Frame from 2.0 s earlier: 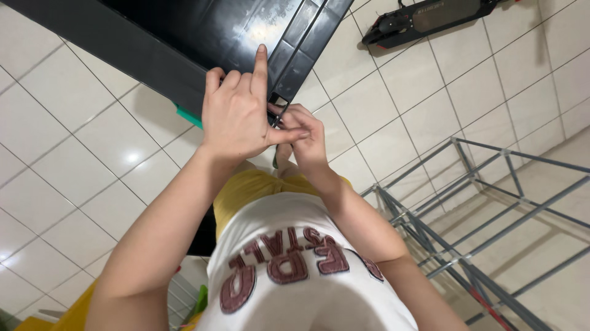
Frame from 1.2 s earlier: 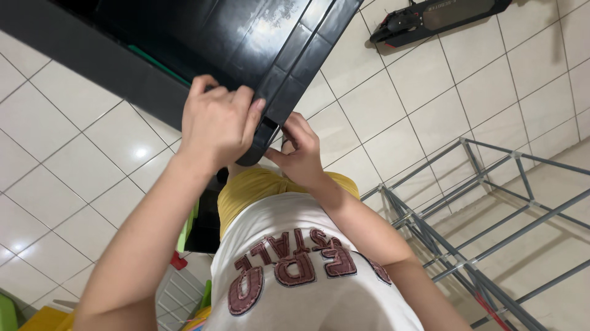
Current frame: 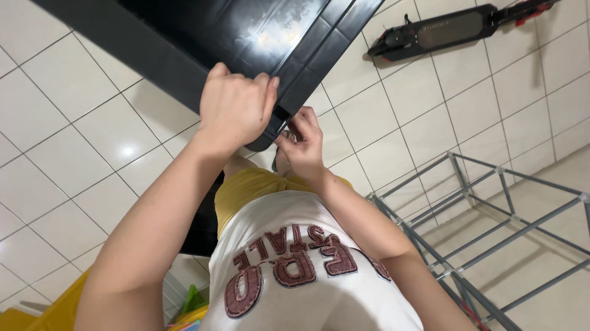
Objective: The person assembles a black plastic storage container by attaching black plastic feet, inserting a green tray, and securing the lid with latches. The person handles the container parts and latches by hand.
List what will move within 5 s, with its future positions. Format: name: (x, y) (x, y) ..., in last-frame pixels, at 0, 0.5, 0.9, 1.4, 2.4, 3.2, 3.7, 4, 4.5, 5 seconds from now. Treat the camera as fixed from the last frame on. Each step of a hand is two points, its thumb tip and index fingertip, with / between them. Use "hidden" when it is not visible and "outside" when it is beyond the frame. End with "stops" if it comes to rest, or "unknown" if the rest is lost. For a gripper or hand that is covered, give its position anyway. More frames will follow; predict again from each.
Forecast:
black plastic storage container: (226, 39) (239, 38) (240, 28) (199, 30) (215, 50) (209, 41) (208, 36) (208, 40) (221, 41) (222, 45)
green plastic tray: (161, 58) (154, 74) (110, 35) (99, 14) (143, 45) hidden hidden hidden hidden hidden
left hand: (275, 80)/(259, 95) (290, 75)/(272, 96) (293, 71)/(274, 82) (276, 78)/(257, 94) (282, 98)/(266, 112) (280, 78)/(262, 94) (281, 79)/(263, 94) (280, 82)/(264, 97) (282, 86)/(262, 101) (287, 92)/(268, 107)
right hand: (271, 133)/(279, 105) (275, 136)/(276, 107) (274, 139)/(283, 109) (272, 134)/(281, 106) (272, 133)/(282, 112) (272, 139)/(285, 111) (273, 137)/(287, 112) (273, 138)/(288, 112) (272, 138)/(284, 112) (275, 144)/(283, 120)

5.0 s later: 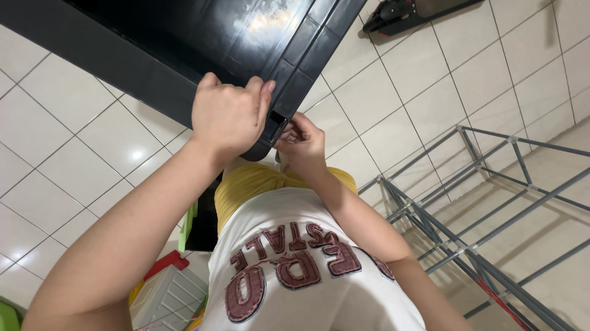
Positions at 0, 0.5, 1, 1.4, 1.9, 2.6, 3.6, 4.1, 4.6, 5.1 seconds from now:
black plastic storage container: (198, 44) (168, 26) (170, 20) (168, 14) (172, 9) (173, 11) (171, 19) (172, 17) (174, 18) outside
green plastic tray: hidden hidden hidden hidden hidden (128, 37) (102, 31) (101, 25) (102, 31) (72, 25)
left hand: (270, 86)/(253, 104) (273, 85)/(256, 102) (280, 95)/(266, 98) (282, 95)/(277, 90) (278, 93)/(273, 86) (263, 99)/(260, 89) (266, 108)/(266, 95) (260, 109)/(271, 92) (268, 107)/(266, 94) (267, 103)/(271, 63)
right hand: (268, 141)/(274, 114) (286, 134)/(280, 120) (278, 140)/(273, 124) (279, 137)/(271, 125) (271, 136)/(268, 119) (260, 141)/(268, 122) (264, 148)/(255, 139) (261, 149)/(252, 139) (266, 151)/(277, 145) (283, 111)/(332, 85)

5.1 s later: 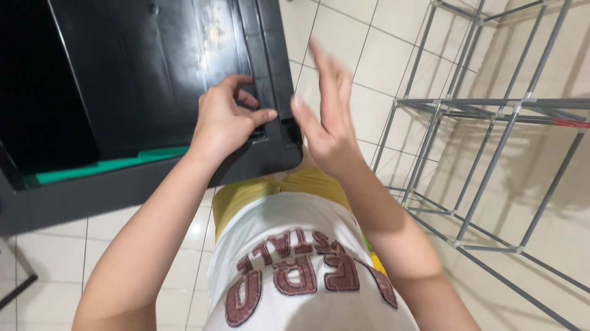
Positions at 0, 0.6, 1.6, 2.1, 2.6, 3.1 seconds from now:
black plastic storage container: (143, 97) (123, 93) (234, 40) (220, 40) (212, 36) (204, 34)
green plastic tray: (111, 165) (96, 165) (198, 153) (183, 152) (176, 157) (180, 156)
left hand: (271, 113)/(251, 80) (31, 153)/outside (212, 160)/(154, 120) (214, 146)/(141, 125) (218, 142)/(144, 127) (214, 144)/(151, 123)
right hand: (290, 110)/(312, 60) (272, 83)/(289, 30) (238, 175)/(198, 120) (221, 172)/(193, 125) (218, 169)/(188, 118) (195, 189)/(133, 126)

